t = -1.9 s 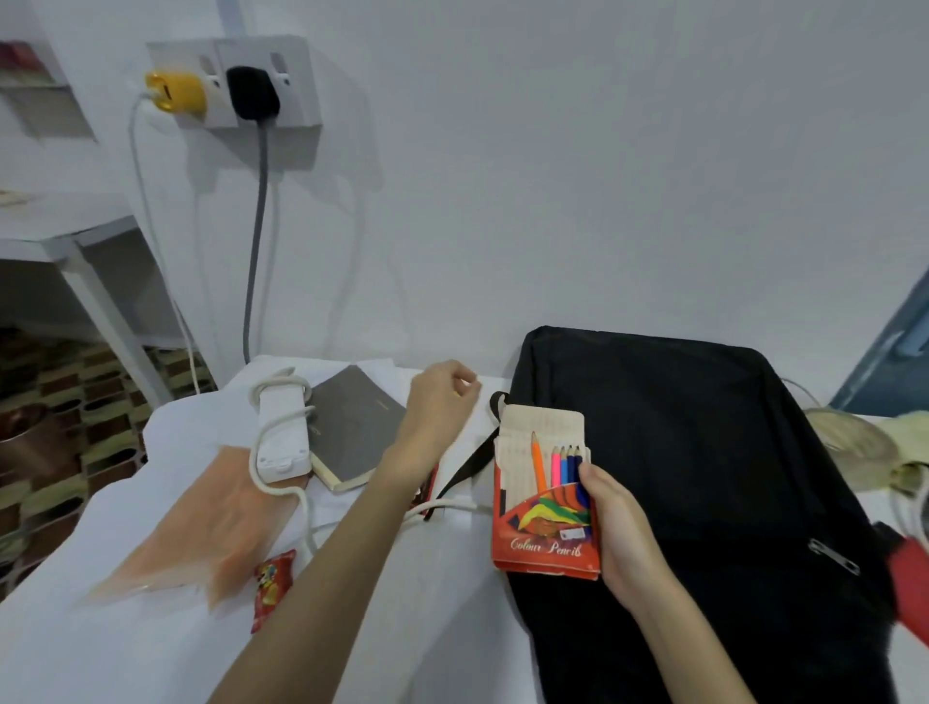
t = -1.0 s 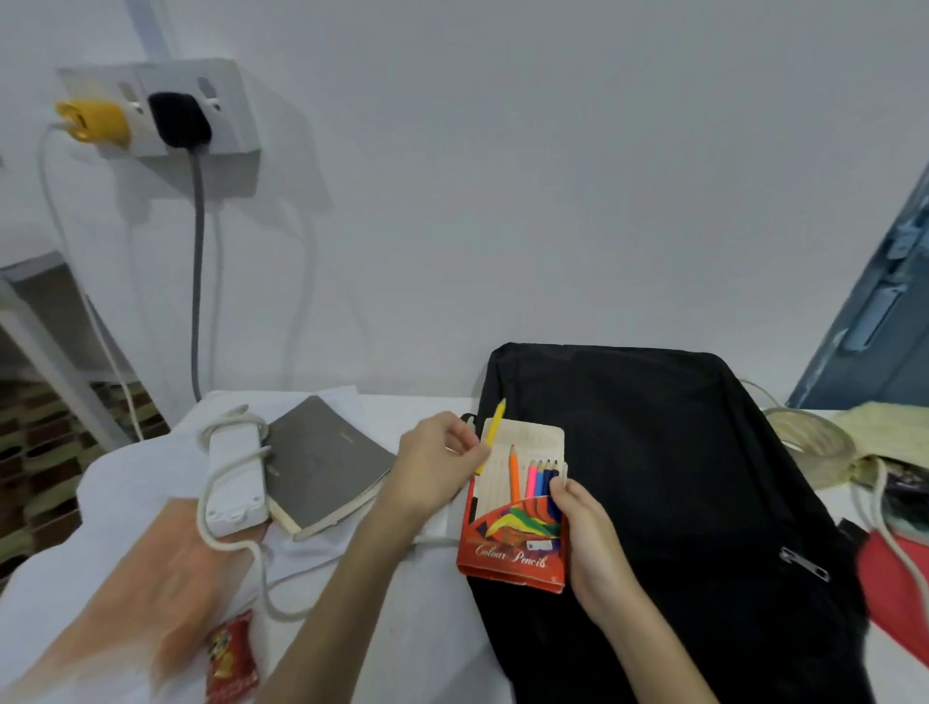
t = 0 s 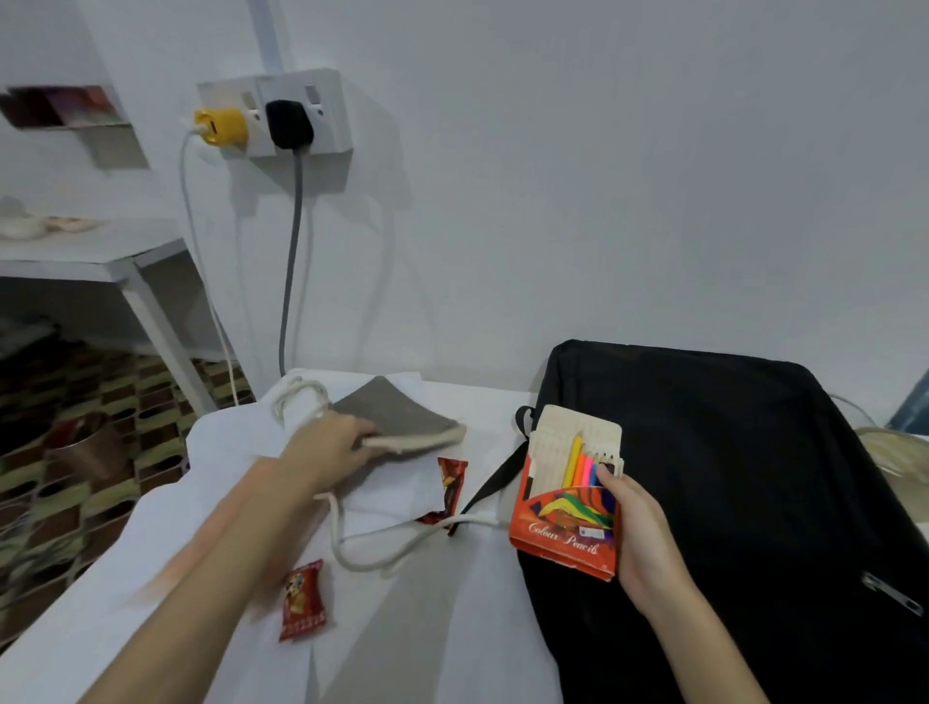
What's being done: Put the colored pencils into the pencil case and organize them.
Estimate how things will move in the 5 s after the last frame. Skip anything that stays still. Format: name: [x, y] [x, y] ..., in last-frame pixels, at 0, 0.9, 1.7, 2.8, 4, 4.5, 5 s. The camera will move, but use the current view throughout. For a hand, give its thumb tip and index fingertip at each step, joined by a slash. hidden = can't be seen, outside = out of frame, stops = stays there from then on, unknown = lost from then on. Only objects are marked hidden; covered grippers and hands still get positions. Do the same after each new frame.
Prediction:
red colored pencil box: [570, 505] [573, 507] [521, 601] [470, 650] hidden hidden hidden
yellow pencil: [573, 460] [577, 464] [466, 563] [420, 623] hidden hidden hidden
gray notebook: [395, 414] [398, 428] [381, 414] [329, 363] hidden hidden hidden
white power strip with cord: [302, 406] [298, 428] stops
left hand: [379, 443]/[386, 435] [435, 520]/[396, 467] [429, 432]/[450, 411] [348, 408]/[337, 336] outside/[882, 558] outside outside
right hand: [587, 466]/[576, 471] [588, 469]/[579, 475] [528, 546]/[527, 541] [450, 561]/[452, 525] outside outside outside

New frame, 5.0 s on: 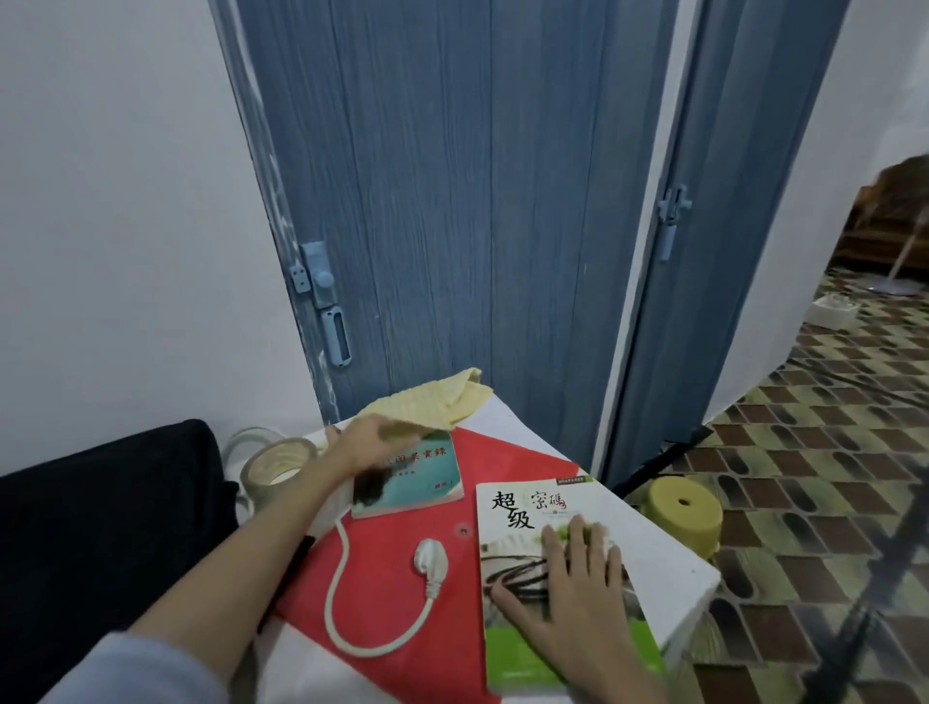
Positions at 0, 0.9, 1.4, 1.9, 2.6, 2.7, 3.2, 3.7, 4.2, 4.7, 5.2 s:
black backpack: [94, 544] [94, 544] outside outside outside outside [20, 675] [260, 562] [234, 566] stops
yellow cloth: [428, 404] [422, 449] stops
teal picture booklet: [406, 472] [375, 477] [375, 477] [375, 477] [375, 477] [375, 477] [375, 477] hidden hidden hidden hidden
left hand: [430, 438]/[403, 437] [313, 496]/[297, 462] [34, 610]/[14, 628] outside outside [3, 667]/outside outside outside/[14, 651] outside outside outside
right hand: [492, 580]/[544, 583] [462, 562]/[498, 497] [289, 620]/[279, 596] [212, 666]/[189, 656] [81, 567]/[52, 610] [92, 546]/[42, 606] [139, 633]/[130, 557] [367, 534]/[369, 471] [71, 669]/[65, 608] outside outside

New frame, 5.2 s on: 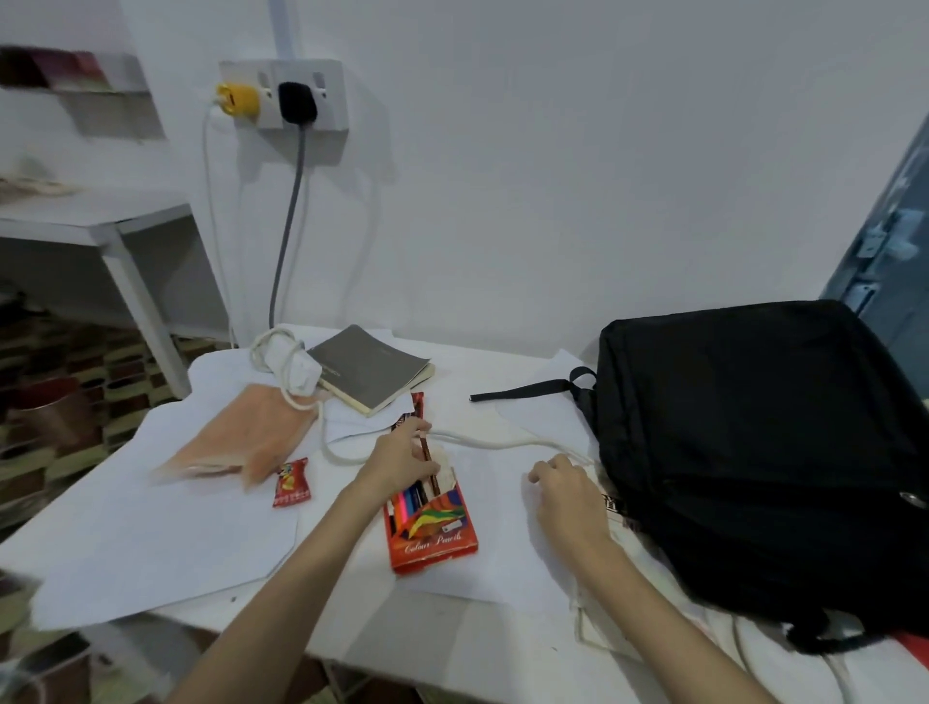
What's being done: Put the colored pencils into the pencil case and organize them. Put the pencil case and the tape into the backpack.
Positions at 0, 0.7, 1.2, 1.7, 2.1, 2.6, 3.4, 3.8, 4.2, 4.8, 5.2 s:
red colored pencil box: [428, 518] [427, 524] [429, 522] [443, 526] [442, 528] [435, 537] [667, 485] outside [823, 502] outside outside
red pencil: [514, 478] [441, 463] [433, 486] hidden hidden hidden hidden hidden hidden hidden hidden
black backpack: [769, 457] [769, 457] [769, 457] [769, 457] [769, 457] [769, 457] [769, 457] [749, 447] [661, 432] [665, 437] [667, 444]
left hand: [437, 463]/[431, 427] [417, 467]/[420, 463] [391, 471]/[391, 458] [425, 470]/[419, 438] [439, 457]/[442, 456] [471, 542]/[431, 466] [646, 522]/[637, 421] [671, 513]/[668, 495] [583, 484]/[581, 470] [605, 487]/[581, 471] [670, 550]/[669, 536]
right hand: [555, 490]/[538, 472] [438, 437]/[442, 419] [415, 478]/[426, 457] [500, 462]/[498, 453] [504, 464]/[493, 462] [460, 499]/[473, 505] [702, 493]/[684, 497] outside [846, 525]/[841, 515] outside outside

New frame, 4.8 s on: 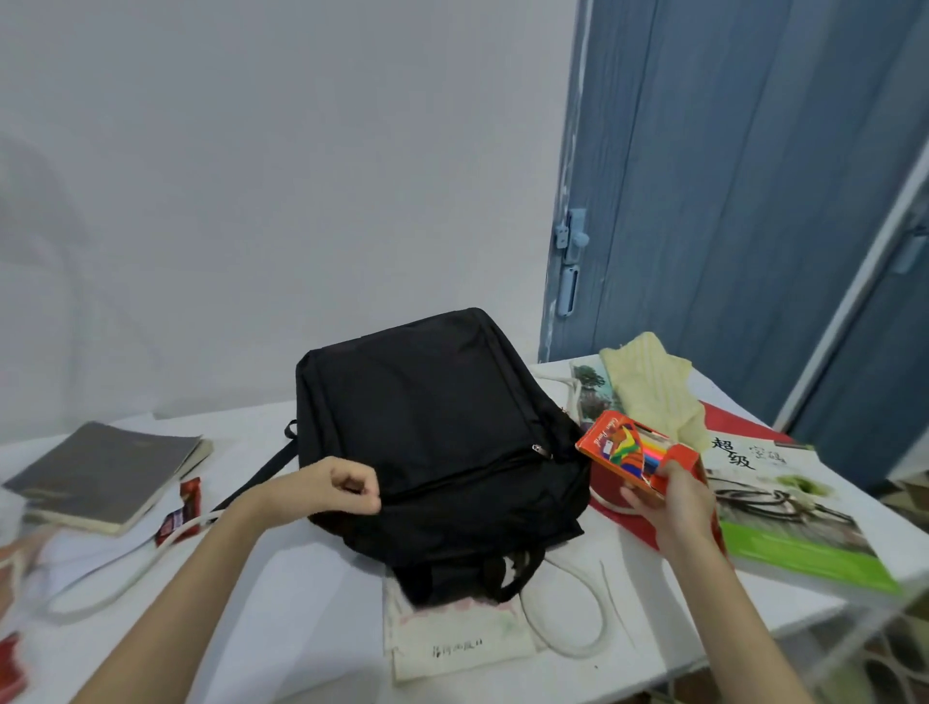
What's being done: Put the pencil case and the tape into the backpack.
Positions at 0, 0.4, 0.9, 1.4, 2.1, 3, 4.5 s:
red colored pencil box: [639, 453] [625, 445] [601, 433] [569, 448] [430, 432] [364, 427] [364, 427]
left hand: [387, 515]/[363, 508] [446, 552]/[448, 538] [425, 455]/[411, 455] [392, 497]/[378, 479] [327, 345]/[324, 335] [341, 351]/[329, 343] [340, 338]/[337, 327]
right hand: [655, 472]/[652, 467] [644, 460]/[648, 452] [621, 449]/[621, 440] [587, 466]/[589, 440] [434, 452]/[451, 420] [553, 365]/[543, 358] [591, 362]/[611, 342]

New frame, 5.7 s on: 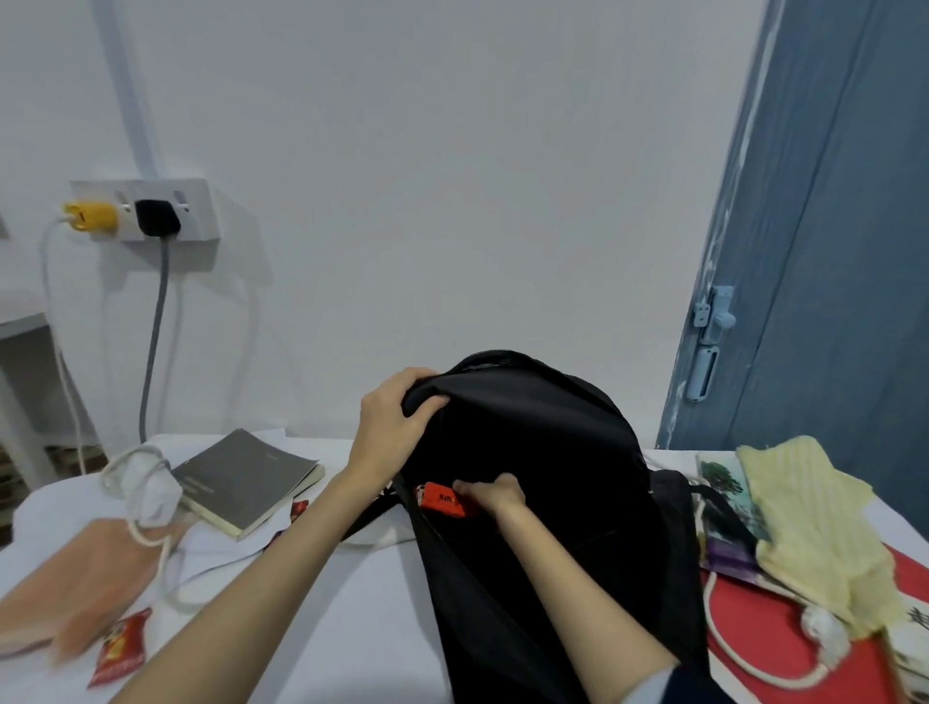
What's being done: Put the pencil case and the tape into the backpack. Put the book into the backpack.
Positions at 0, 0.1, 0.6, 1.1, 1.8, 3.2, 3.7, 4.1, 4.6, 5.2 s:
red colored pencil box: [444, 499] [438, 501] [519, 508] [554, 513] hidden hidden hidden hidden hidden hidden
black backpack: [552, 530] [545, 528] [533, 530] [539, 541] [524, 570] [512, 563] [512, 563] [500, 574] [509, 568] [512, 556]
green and white book: [913, 639] [913, 639] [913, 639] [913, 639] [913, 639] outside [829, 651] [669, 585] [637, 594] [676, 623]
left hand: [441, 393]/[444, 377] [443, 396]/[444, 379] [435, 377]/[435, 362] [444, 390]/[446, 374] [581, 571]/[537, 580] [772, 585]/[802, 569] [519, 511]/[515, 533] [484, 530]/[471, 523] [461, 538]/[465, 554] [443, 429]/[428, 416]
right hand: [451, 484]/[485, 490] [435, 501]/[475, 496] [537, 501]/[549, 477] [552, 513]/[573, 492] [759, 574]/[749, 582] outside [839, 616]/[808, 615] [756, 589]/[735, 572] [718, 579]/[708, 583] [712, 564]/[705, 587]

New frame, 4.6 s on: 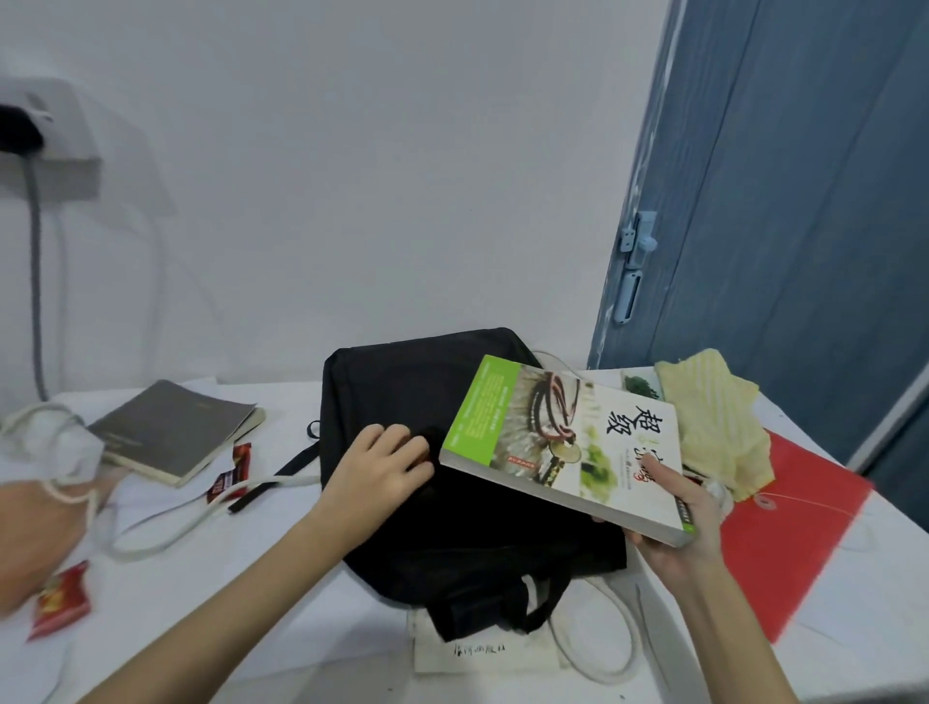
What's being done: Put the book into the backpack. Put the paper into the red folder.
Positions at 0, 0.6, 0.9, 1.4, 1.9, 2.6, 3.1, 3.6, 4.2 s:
black backpack: [457, 479] [460, 471] [472, 473] [477, 471] [454, 477] [445, 451] stops
green and white book: [566, 449] [577, 464] [478, 443] [405, 434] hidden hidden hidden hidden hidden
yellow cloth: [716, 418] [716, 418] [716, 418] [716, 418] [716, 418] [716, 418] [730, 413] [719, 413] [734, 379]
red folder: [784, 523] [784, 523] [784, 523] [784, 523] [784, 523] [784, 523] [744, 517] [786, 529] [883, 563]
left hand: [411, 455]/[416, 469] [386, 356]/[369, 345] [406, 342]/[391, 335] [398, 366]/[390, 355] [437, 367]/[444, 430] [766, 517]/[746, 490] [715, 495]/[744, 466] [695, 493]/[702, 490] [743, 377]/[732, 380]
right hand: [636, 461]/[627, 461] [631, 447]/[625, 466] [523, 448]/[504, 440] [386, 432]/[365, 464] [522, 469]/[513, 483] [849, 555]/[841, 550] [835, 525]/[827, 501] [923, 541]/[902, 514] outside

